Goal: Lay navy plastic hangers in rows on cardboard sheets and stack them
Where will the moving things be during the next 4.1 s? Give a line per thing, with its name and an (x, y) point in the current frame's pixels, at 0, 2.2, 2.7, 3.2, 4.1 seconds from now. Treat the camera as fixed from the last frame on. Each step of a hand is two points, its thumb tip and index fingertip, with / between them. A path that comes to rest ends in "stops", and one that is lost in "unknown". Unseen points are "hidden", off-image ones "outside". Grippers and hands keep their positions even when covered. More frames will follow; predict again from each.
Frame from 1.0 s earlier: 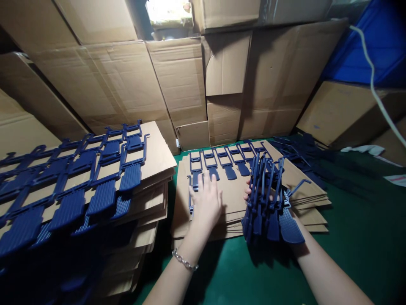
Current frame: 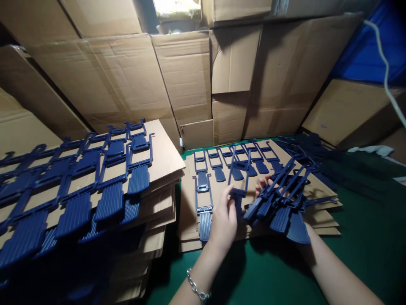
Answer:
bunch of navy plastic hangers: (281, 203) hidden hidden (286, 194) (285, 201)
navy plastic hanger: (238, 188) (231, 207) (228, 202) (228, 199) (229, 198)
left hand: (232, 200)/(233, 187) (254, 240)/(228, 206) (243, 230)/(229, 206) (251, 233)/(231, 214) (245, 204)/(246, 211)

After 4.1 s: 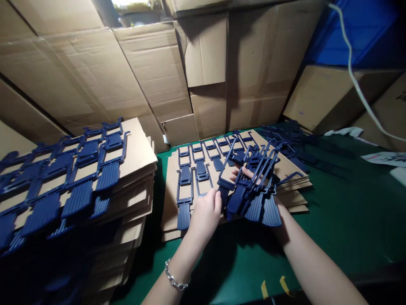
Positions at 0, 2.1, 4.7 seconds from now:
bunch of navy plastic hangers: (257, 188) hidden (263, 181)
navy plastic hanger: (228, 174) (223, 181) (223, 182)
left hand: (218, 194)/(221, 201) (229, 200)/(232, 189) (233, 205)/(228, 188)

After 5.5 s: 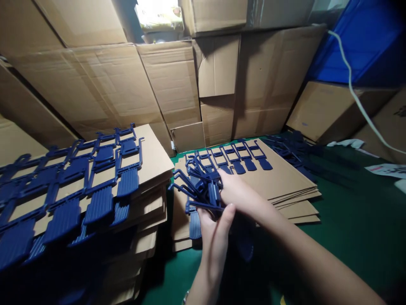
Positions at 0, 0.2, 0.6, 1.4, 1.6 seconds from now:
bunch of navy plastic hangers: (213, 197) (218, 203) (222, 201) (223, 227) (224, 234)
navy plastic hanger: hidden hidden (244, 210) (265, 174) (257, 178)
left hand: (231, 202)/(211, 188) (227, 199)/(213, 186) (228, 197)/(220, 193) (217, 223)/(213, 229) (219, 227)/(213, 231)
right hand: (220, 192)/(215, 181) (225, 196)/(219, 188) (235, 197)/(240, 201) (267, 161)/(262, 166) (252, 175)/(258, 164)

